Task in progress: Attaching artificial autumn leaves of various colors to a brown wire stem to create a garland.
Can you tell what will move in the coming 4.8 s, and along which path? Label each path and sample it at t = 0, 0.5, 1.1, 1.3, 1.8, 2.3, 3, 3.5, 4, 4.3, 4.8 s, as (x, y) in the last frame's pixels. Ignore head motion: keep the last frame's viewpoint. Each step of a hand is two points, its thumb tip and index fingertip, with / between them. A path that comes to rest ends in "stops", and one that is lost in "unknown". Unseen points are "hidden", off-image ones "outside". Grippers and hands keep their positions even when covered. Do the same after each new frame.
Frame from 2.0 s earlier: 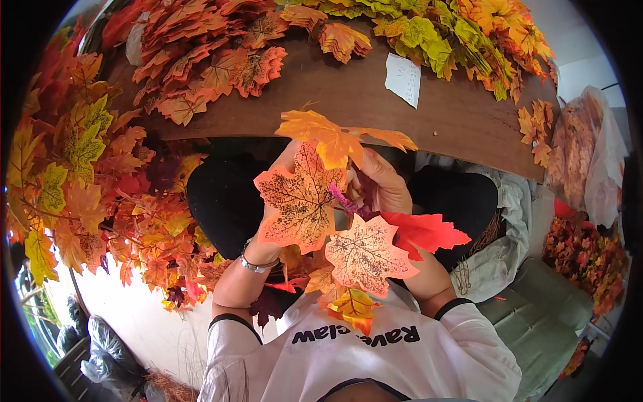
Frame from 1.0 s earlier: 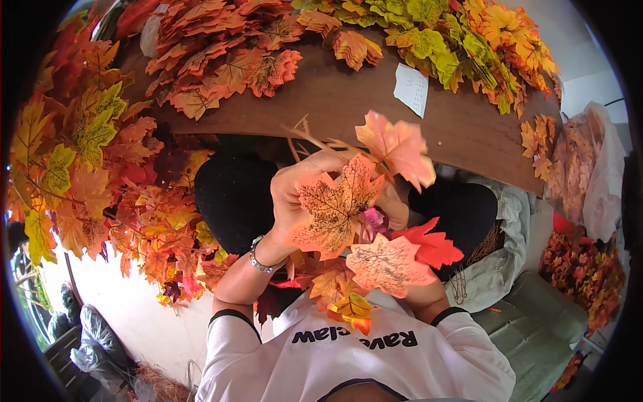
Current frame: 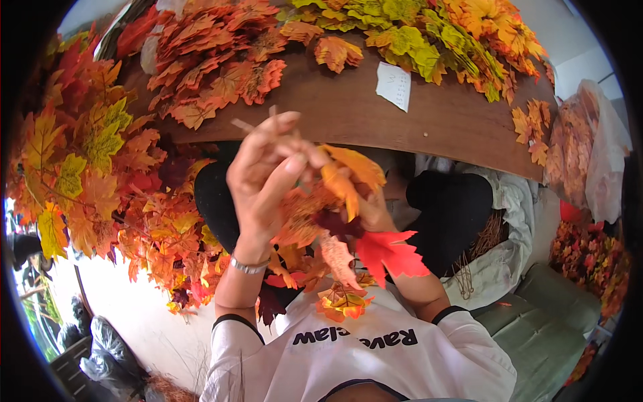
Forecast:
brown wire stem garland with autumn leaves: (321, 211) (238, 274) (160, 354) (203, 310) (317, 258) (322, 243) (319, 232) (333, 224) stops
left hand: (291, 157)/(288, 124) (188, 313)/(189, 304) (151, 379)/(146, 368) (223, 305)/(224, 298) (343, 248)/(345, 246) (348, 233)/(353, 228) (341, 214)/(344, 208) (355, 208)/(353, 202) (358, 207)/(358, 200) (363, 210)/(364, 202) (363, 212)/(363, 206)
right hand: (342, 192)/(329, 179) (272, 253)/(251, 239) (192, 346)/(183, 347) (214, 319)/(204, 317) (375, 236)/(367, 234) (427, 159)/(418, 158) (448, 86)/(438, 87) (448, 98)/(442, 98) (480, 32)/(478, 30) (437, 27)/(435, 26) (451, 55)/(451, 60)

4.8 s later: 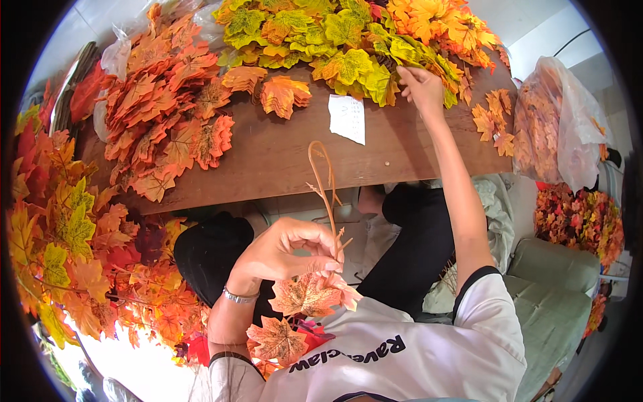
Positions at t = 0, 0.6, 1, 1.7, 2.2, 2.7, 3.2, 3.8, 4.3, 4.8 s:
brown wire stem garland with autumn leaves: (312, 286) (309, 288) (309, 287) (309, 288) (308, 289) (309, 288) (308, 286) (306, 280) (297, 271) (295, 269)
green-yellow maple leaf sprig: (374, 75) (379, 79) (371, 87) (369, 69) (375, 63) (388, 47) (375, 71) (413, 8) (317, 157) (305, 149)
left hand: (336, 269)/(336, 262) (335, 265)/(333, 258) (334, 262)/(332, 255) (336, 260)/(334, 255) (334, 262)/(333, 257) (337, 260)/(332, 255) (335, 258)/(331, 255) (327, 246)/(324, 244) (302, 220)/(296, 219) (296, 215)/(291, 210)
right hand: (402, 71)/(402, 74) (419, 69)/(417, 70) (400, 73)/(401, 77) (415, 54)/(416, 57) (404, 60)/(412, 60) (420, 36)/(421, 37) (394, 61)/(400, 63) (438, 11)/(434, 10) (328, 193)/(313, 189) (321, 191)/(305, 196)

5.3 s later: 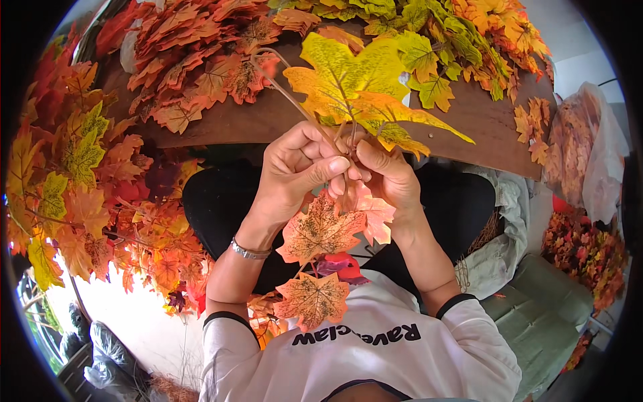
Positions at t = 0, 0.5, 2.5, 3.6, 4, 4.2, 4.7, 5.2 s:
brown wire stem garland with autumn leaves: (327, 221) (327, 222) (336, 213) (316, 209) (334, 211) (347, 191) (361, 185) (336, 212)
green-yellow maple leaf sprig: (362, 92) (362, 89) (382, 140) (345, 126) (358, 143) (377, 147) (401, 154) hidden
yellow-orange leaf sprig with red tips: hidden hidden hidden hidden (521, 39) (520, 39) (534, 16) (342, 117)
left hand: (341, 159)/(334, 153) (343, 161)/(335, 155) (351, 161)/(345, 161) (321, 144)/(318, 131) (323, 153)/(323, 129) (357, 156)/(336, 135) (374, 153)/(370, 148) (351, 143)/(352, 130)
right hand: (366, 143)/(350, 141) (372, 133)/(360, 147) (379, 149)/(378, 132) (489, 18)/(487, 14) (529, 45)/(526, 44) (531, 28)/(534, 32) (560, 28)/(556, 29) (399, 137)/(381, 130)

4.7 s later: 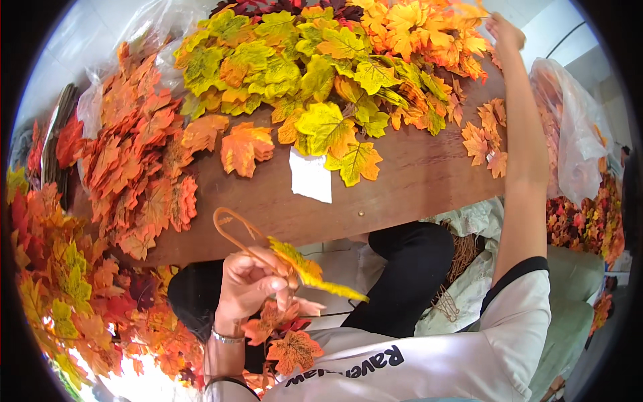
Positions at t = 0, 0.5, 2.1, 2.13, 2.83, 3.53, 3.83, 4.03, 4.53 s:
brown wire stem garland with autumn leaves: (273, 312) (273, 320) (276, 338) (276, 338) (273, 346) (251, 354) (250, 356) (254, 351) (244, 353)
green-yellow maple leaf sprig: (309, 271) hidden (241, 315) (241, 316) (239, 334) (229, 299) (234, 304) (257, 317) (252, 324)
yellow-orange leaf sprig with red tips: (465, 12) (240, 263) (255, 238) (253, 237) (261, 253) (260, 284) (264, 286) (280, 278) (286, 306)
left hand: (280, 281)/(278, 273) (268, 264)/(266, 251) (231, 292)/(242, 276) (232, 292)/(242, 276) (243, 301)/(247, 297) (249, 312)/(259, 310) (248, 314)/(255, 305) (248, 295)/(254, 286) (258, 309)/(261, 304)
right hand: (496, 14)/(493, 16) (286, 278)/(275, 267) (278, 273)/(265, 276) (277, 274)/(263, 279) (268, 255)/(254, 247) (196, 192)/(186, 189) (195, 182)/(183, 181) (200, 183)/(187, 183) (201, 161)/(180, 159)

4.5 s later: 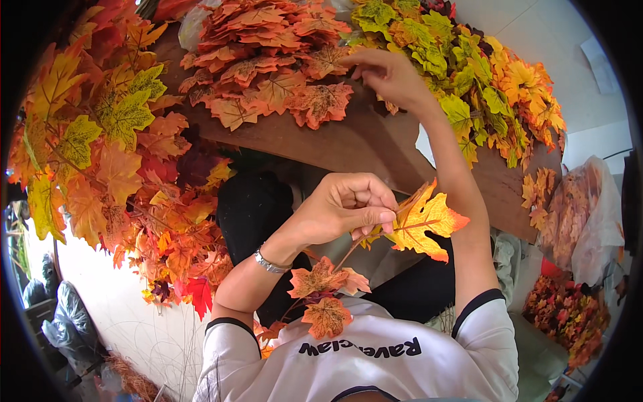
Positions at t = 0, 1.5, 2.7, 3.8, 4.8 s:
brown wire stem garland with autumn leaves: (337, 266) (327, 267) (346, 269) (338, 271) (338, 297)
green-yellow maple leaf sprig: (370, 233) (361, 227) (376, 236) hidden (332, 217)
yellow-orange leaf sprig with red tips: (422, 221) (407, 196) (400, 219) hidden (408, 207)
speckled salmon-orange maple leaf sprig: hidden (342, 34) (417, 163) (380, 183) (413, 277)
left hand: (393, 216)/(393, 214) (378, 187)/(376, 186) (393, 190)/(394, 187) (363, 190)/(366, 185) (372, 258)/(396, 248)
right hand: (364, 77)/(344, 63) (397, 46)/(391, 48) (413, 182)/(412, 175) (384, 188)/(385, 178) (437, 239)/(431, 202)

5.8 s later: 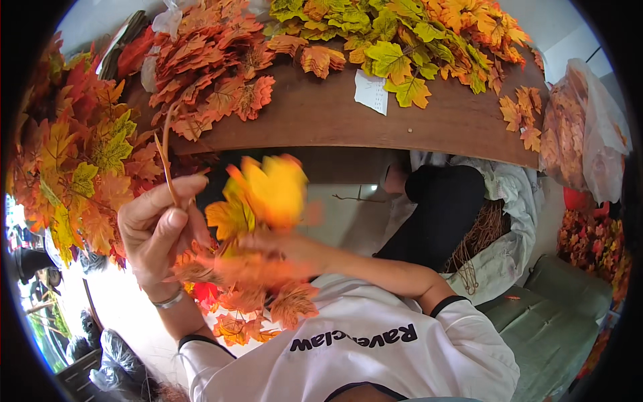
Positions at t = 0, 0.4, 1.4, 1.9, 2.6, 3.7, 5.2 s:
brown wire stem garland with autumn leaves: (236, 266) (214, 303) (315, 233) (319, 216) (322, 207) (305, 223) (319, 211)
green-yellow maple leaf sprig: (229, 216) (241, 222) (274, 237) (262, 229) (255, 227) (253, 241) (255, 222)
yellow-orange leaf sprig with red tips: (271, 191) (240, 291) (346, 203) (342, 184) (333, 177) (330, 197) (337, 178)
speckled salmon-orange maple leaf sprig: (246, 269) (202, 319) (331, 243) (327, 226) (321, 216) (313, 235) (317, 219)
dark burgundy leaf: hidden hidden hidden hidden outside (402, 174) outside
left hand: (179, 221)/(196, 191) (214, 292)/(226, 283) (324, 211)/(331, 204) (323, 203)/(330, 198) (324, 201)/(332, 198) (308, 204)/(308, 197) (319, 203)/(325, 201)
right hand: (258, 282)/(243, 250) (229, 347)/(219, 341) (378, 192)/(368, 187) outside outside (413, 165)/(409, 161) outside

